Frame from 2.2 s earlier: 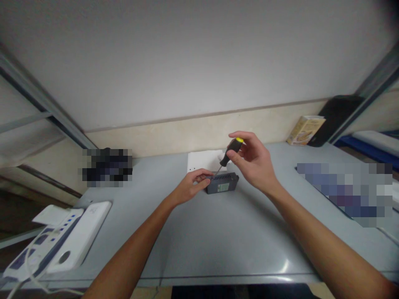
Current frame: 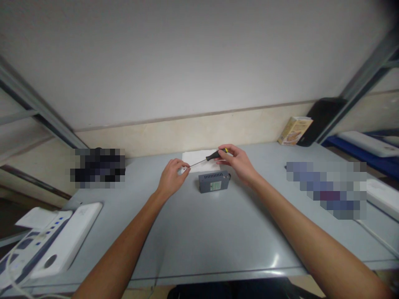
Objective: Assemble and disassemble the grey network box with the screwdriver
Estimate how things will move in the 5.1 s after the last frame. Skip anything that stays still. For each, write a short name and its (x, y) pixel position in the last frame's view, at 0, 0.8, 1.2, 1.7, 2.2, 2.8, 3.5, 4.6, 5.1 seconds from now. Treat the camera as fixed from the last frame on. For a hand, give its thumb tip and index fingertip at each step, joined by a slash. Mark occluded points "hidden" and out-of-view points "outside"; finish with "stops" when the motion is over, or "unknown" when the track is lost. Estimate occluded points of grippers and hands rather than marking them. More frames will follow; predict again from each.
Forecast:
black and yellow screwdriver: (213, 156) (217, 152) (235, 142) (235, 143) (237, 141) (249, 138) (245, 146) (230, 155) (208, 162)
left hand: (189, 168)/(189, 168) (194, 168)/(196, 163) (205, 188)/(208, 175) (201, 176)/(204, 169) (202, 176)/(204, 173) (209, 191)/(208, 174) (203, 176)/(204, 170) (210, 183)/(207, 172) (179, 168)/(183, 166)
right hand: (217, 151)/(219, 149) (224, 145)/(224, 142) (243, 134)/(242, 132) (243, 135)/(242, 135) (246, 134)/(245, 134) (259, 129)/(258, 127) (253, 133)/(249, 130) (232, 139)/(231, 146) (212, 159)/(209, 156)

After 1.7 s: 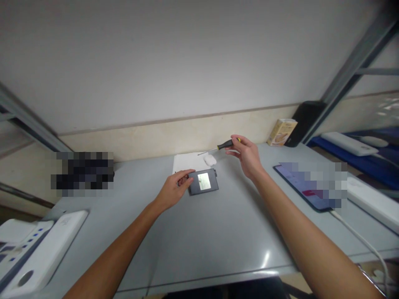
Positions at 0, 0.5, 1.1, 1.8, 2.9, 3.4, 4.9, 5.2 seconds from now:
black and yellow screwdriver: (225, 145) (227, 143) (238, 140) (233, 148) (220, 156) (199, 164) (204, 158) (204, 157)
left hand: (192, 178)/(195, 171) (193, 178)/(196, 175) (200, 193)/(199, 176) (193, 178)/(195, 172) (200, 185)/(198, 174) (171, 170)/(175, 168) (179, 168)/(180, 168) (178, 167)/(179, 166)
right hand: (232, 137)/(232, 137) (234, 136)/(234, 136) (246, 131)/(246, 129) (240, 135)/(236, 132) (221, 141)/(221, 148) (203, 161)/(200, 158) (209, 154)/(204, 152) (210, 153)/(206, 150)

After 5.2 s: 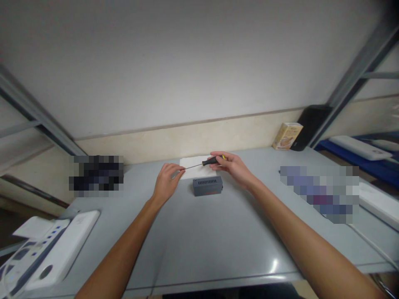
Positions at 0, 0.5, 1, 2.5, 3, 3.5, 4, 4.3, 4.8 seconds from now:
black and yellow screwdriver: (209, 161) (210, 162) (220, 153) (209, 157) (219, 151) (225, 156) (248, 188) (256, 210) (251, 212)
left hand: (184, 171)/(185, 170) (186, 172)/(187, 172) (192, 177)/(196, 172) (197, 180)/(198, 184) (196, 181)/(197, 186) (202, 188)/(204, 180) (197, 185)/(199, 180) (206, 204)/(207, 188) (201, 201)/(205, 186)
right hand: (215, 157)/(211, 155) (215, 157)/(211, 154) (228, 142)/(223, 143) (212, 156)/(209, 142) (226, 146)/(228, 145) (230, 151)/(235, 155) (255, 189)/(244, 187) (263, 208)/(252, 208) (255, 211)/(245, 209)

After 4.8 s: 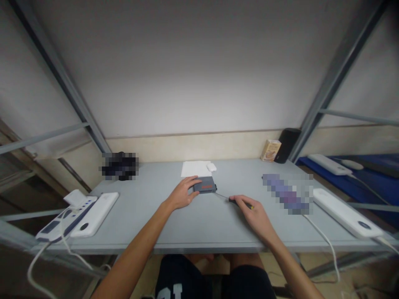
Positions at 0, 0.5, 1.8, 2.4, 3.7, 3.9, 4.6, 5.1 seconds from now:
black and yellow screwdriver: (233, 199) (233, 200) (216, 201) (217, 203) (229, 198) (233, 196) stops
left hand: (198, 192)/(202, 181) (198, 190)/(202, 180) (197, 189)/(202, 181) (197, 189)/(202, 186) (190, 169)/(191, 170) (189, 169)/(191, 168) (209, 190)/(215, 184) (209, 192)/(215, 184)
right hand: (235, 197)/(229, 198) (236, 197)/(230, 198) (218, 205)/(211, 203) (221, 205)/(214, 202) (228, 199)/(225, 196) (236, 193)/(233, 198) stops

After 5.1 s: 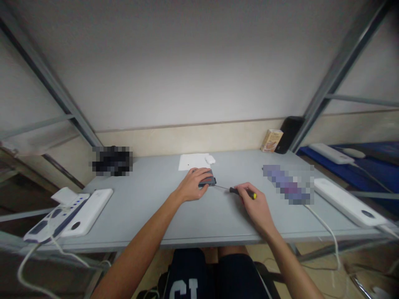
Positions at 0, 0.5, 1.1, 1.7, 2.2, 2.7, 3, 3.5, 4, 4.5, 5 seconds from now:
black and yellow screwdriver: (234, 190) (234, 191) (234, 191) (229, 185) (227, 168) (227, 172) (227, 171) (227, 173) (224, 175) stops
grey network box: (206, 178) (206, 179) (206, 179) (200, 185) (199, 185) (199, 185) (198, 185) stops
left hand: (207, 185)/(214, 177) (207, 186)/(214, 178) (210, 185)/(215, 178) (203, 178)/(207, 176) (204, 178)/(207, 175) (204, 179)/(207, 176) (203, 179)/(206, 176) (202, 177)/(205, 175) stops
right hand: (238, 187)/(235, 191) (237, 187)/(234, 191) (238, 188)/(234, 192) (230, 184)/(230, 184) (228, 159)/(228, 165) (231, 165)/(231, 168) (229, 164)/(231, 166) (230, 168)/(231, 170) (228, 170)/(224, 175) (227, 168)/(222, 169) (227, 167)/(223, 166)

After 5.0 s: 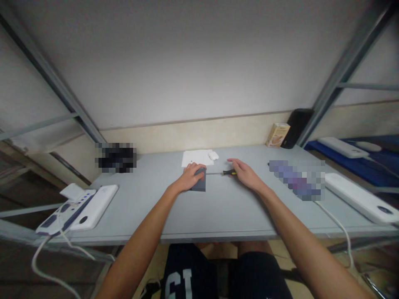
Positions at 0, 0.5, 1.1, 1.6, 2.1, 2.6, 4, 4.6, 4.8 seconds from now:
black and yellow screwdriver: (228, 173) (228, 173) (227, 171) (227, 174) (228, 172) (229, 171) (226, 164) (227, 161) (230, 161)
left hand: (203, 173)/(207, 171) (202, 173)/(207, 171) (202, 173)/(207, 171) (202, 173)/(206, 171) (203, 174)/(207, 172) (203, 174)/(207, 171) (190, 163)/(191, 162) (196, 164)/(198, 165) (203, 175)/(204, 169)
right hand: (231, 162)/(226, 161) (231, 162)/(225, 161) (231, 161)/(225, 163) (227, 166)/(223, 168) (227, 174)/(225, 165) (230, 172)/(226, 164) (227, 166)/(227, 161) (231, 157)/(230, 158) (235, 154)/(233, 158)

